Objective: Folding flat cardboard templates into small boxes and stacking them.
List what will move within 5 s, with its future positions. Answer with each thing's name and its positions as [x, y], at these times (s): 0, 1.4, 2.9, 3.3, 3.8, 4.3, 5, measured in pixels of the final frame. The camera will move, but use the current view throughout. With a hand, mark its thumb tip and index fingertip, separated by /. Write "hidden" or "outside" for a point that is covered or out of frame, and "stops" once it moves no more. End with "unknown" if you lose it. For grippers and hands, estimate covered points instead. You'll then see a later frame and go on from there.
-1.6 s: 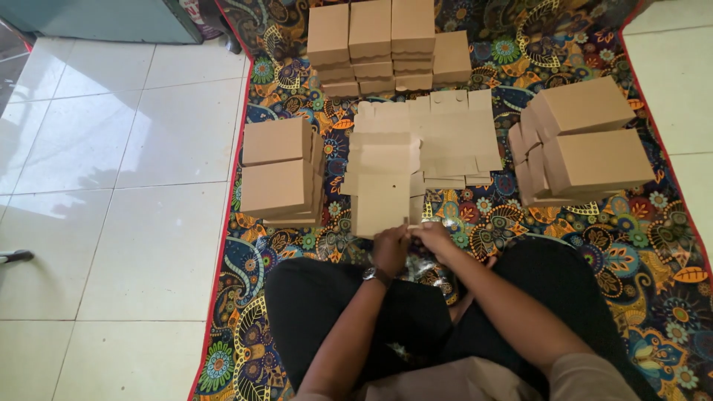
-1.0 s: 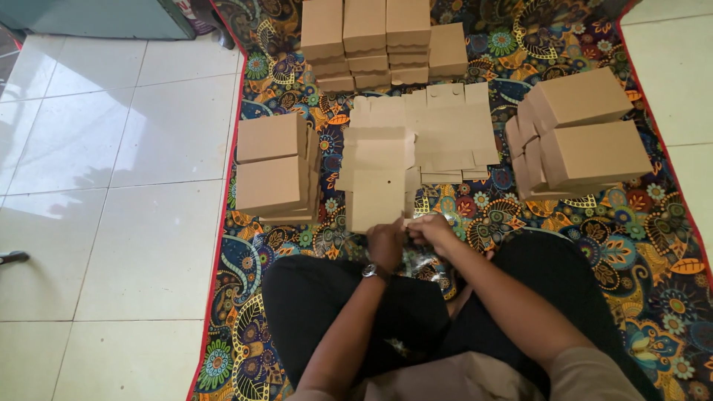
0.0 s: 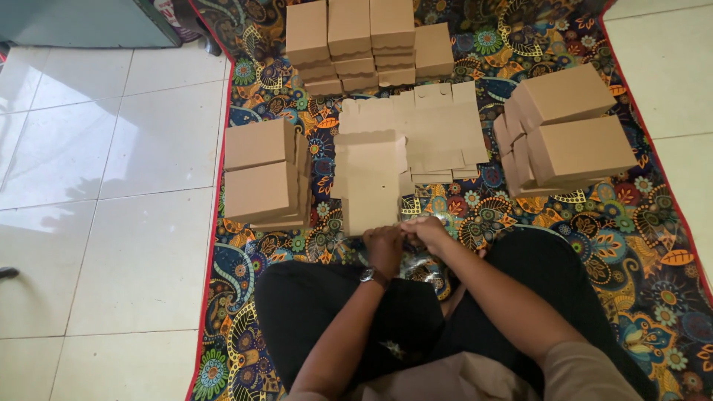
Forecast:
small brown cardboard box: [372, 186] [386, 193] [426, 211] [423, 201] [418, 209] stops
left hand: [406, 235]/[403, 232] [383, 222]/[371, 221] [403, 237]/[394, 215] [390, 223]/[390, 223] [386, 226]/[389, 232] stops
right hand: [402, 224]/[405, 224] [428, 223]/[435, 221] [413, 192]/[411, 183] [400, 218]/[398, 216] [396, 221]/[394, 225] [394, 223]/[392, 228] [393, 220]/[391, 231]

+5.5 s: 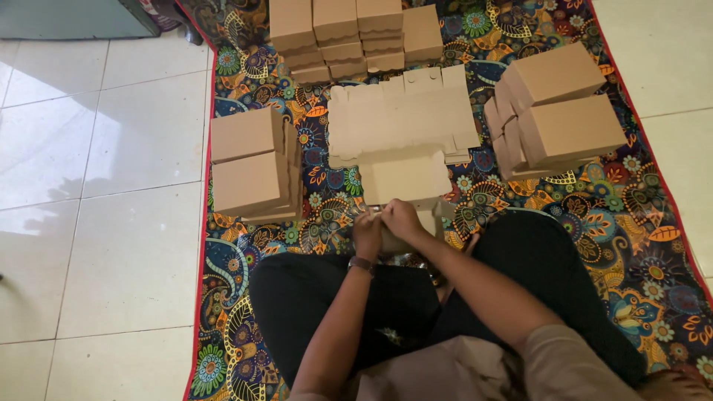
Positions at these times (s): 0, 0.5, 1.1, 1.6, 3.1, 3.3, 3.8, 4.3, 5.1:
small brown cardboard box: [405, 200] [403, 202] [403, 200] [402, 200] [375, 198] [372, 194] [362, 184] [357, 199] [361, 180]
left hand: [382, 217]/[380, 220] [384, 216]/[381, 219] [387, 215]/[383, 219] [382, 217]/[378, 221] [360, 219]/[360, 226] [355, 215]/[356, 223] [387, 182]/[378, 195] [375, 159]/[374, 178] [390, 188]/[387, 186]
right hand: [385, 211]/[388, 217] [387, 211]/[385, 217] [383, 214]/[381, 217] [388, 213]/[380, 207] [392, 204]/[393, 199] [405, 191]/[421, 176] [395, 187]/[418, 166] [393, 206]/[403, 185] [401, 188]/[400, 186]

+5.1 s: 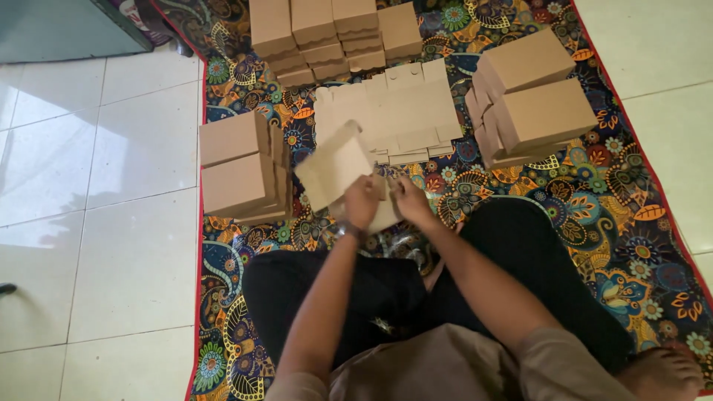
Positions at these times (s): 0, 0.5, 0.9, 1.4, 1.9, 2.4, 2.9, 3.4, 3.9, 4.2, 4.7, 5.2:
small brown cardboard box: [349, 182] [349, 204] [348, 198] [347, 200] [345, 199] [347, 198] [345, 203] [344, 203] [342, 202] [345, 203] stops
left hand: [377, 187]/[375, 186] [381, 203]/[383, 204] [379, 211]/[384, 207] [381, 212]/[377, 207] [375, 211]/[376, 208] [378, 215]/[377, 219] [377, 217]/[372, 223] [368, 213]/[375, 210] [371, 214]/[372, 208] [376, 214]/[381, 211] [381, 213]/[383, 216] [386, 218]/[387, 219]
right hand: [388, 187]/[388, 185] [385, 202]/[389, 204] [382, 212]/[389, 212] [381, 212]/[390, 216] [375, 214]/[386, 217] [375, 212]/[386, 215] [380, 211]/[386, 212] [379, 212]/[384, 209] [375, 207]/[380, 210] [379, 210]/[383, 209] [379, 209]/[382, 209] [377, 215]/[384, 212]

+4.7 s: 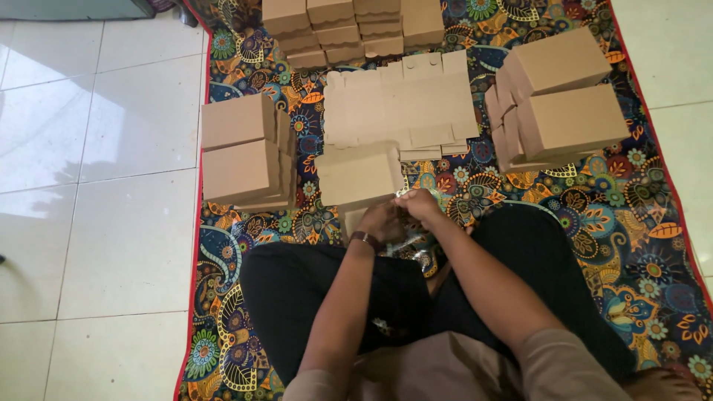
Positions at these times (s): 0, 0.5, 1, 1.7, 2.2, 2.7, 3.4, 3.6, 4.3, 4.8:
small brown cardboard box: [361, 193] [363, 192] [392, 193] [392, 194] [412, 202] [416, 200] [414, 191] stops
left hand: [397, 205]/[398, 208] [399, 210]/[400, 211] [371, 190]/[359, 183] [357, 185]/[350, 176] [395, 181]/[390, 178] [388, 178]/[392, 175] [392, 171]/[392, 166] [392, 169]/[393, 167] [390, 170]/[392, 172] [393, 172]/[393, 174]
right hand: [395, 201]/[398, 202] [393, 207]/[399, 205] [422, 201]/[429, 191] [429, 185]/[436, 177] [405, 167]/[409, 175] [417, 164]/[418, 170] [409, 166]/[412, 169] [401, 172]/[402, 170] [398, 177]/[399, 178] [398, 177]/[399, 180]

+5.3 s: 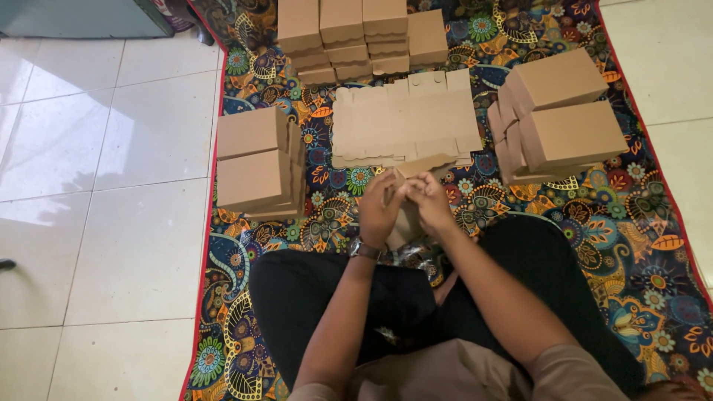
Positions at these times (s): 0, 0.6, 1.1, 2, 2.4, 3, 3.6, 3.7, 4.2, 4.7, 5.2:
small brown cardboard box: [412, 200] [421, 201] [378, 203] [366, 201] stops
left hand: [404, 188]/[397, 182] [397, 190]/[391, 168] [337, 182]/[334, 165] [397, 192]/[388, 192] [386, 189]/[383, 187] [391, 190]/[392, 191] [389, 193]/[387, 188] [390, 192]/[387, 189] [388, 189]/[385, 187] [389, 191]/[386, 189] [408, 206]/[397, 182]
right hand: [406, 186]/[407, 180] [404, 194]/[403, 191] [412, 183]/[430, 176] [407, 181]/[405, 179] [407, 183]/[406, 180] [395, 190]/[395, 189] [397, 185]/[398, 186] [396, 184]/[398, 185] [396, 185]/[396, 185] [392, 190]/[390, 187] [394, 191]/[403, 177]

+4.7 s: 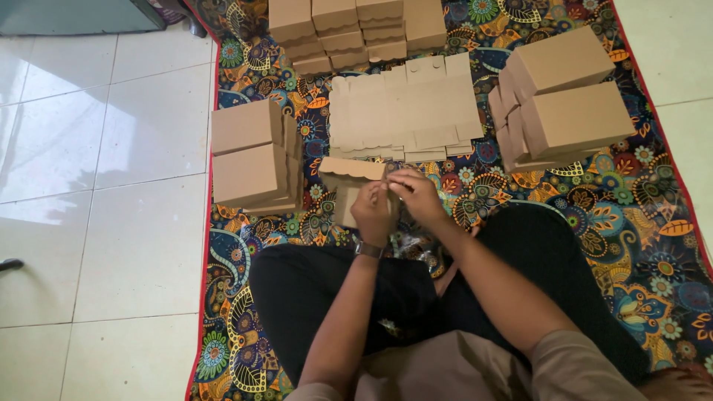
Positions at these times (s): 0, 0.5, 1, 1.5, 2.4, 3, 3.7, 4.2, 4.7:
small brown cardboard box: [356, 194] [361, 191] [382, 189] [385, 190] [391, 205] [395, 195] stops
left hand: [386, 185]/[384, 183] [406, 200]/[395, 176] [353, 202]/[327, 174] [351, 198]/[346, 175] [350, 208]/[361, 192] [377, 209]/[360, 194] [380, 210]/[367, 202] stops
right hand: [389, 184]/[387, 181] [391, 185]/[401, 170] [416, 177]/[419, 153] [423, 183]/[416, 165] [422, 182]/[417, 182] [411, 194]/[424, 187] [409, 197]/[421, 195] [407, 194]/[419, 193] [406, 198]/[421, 170]

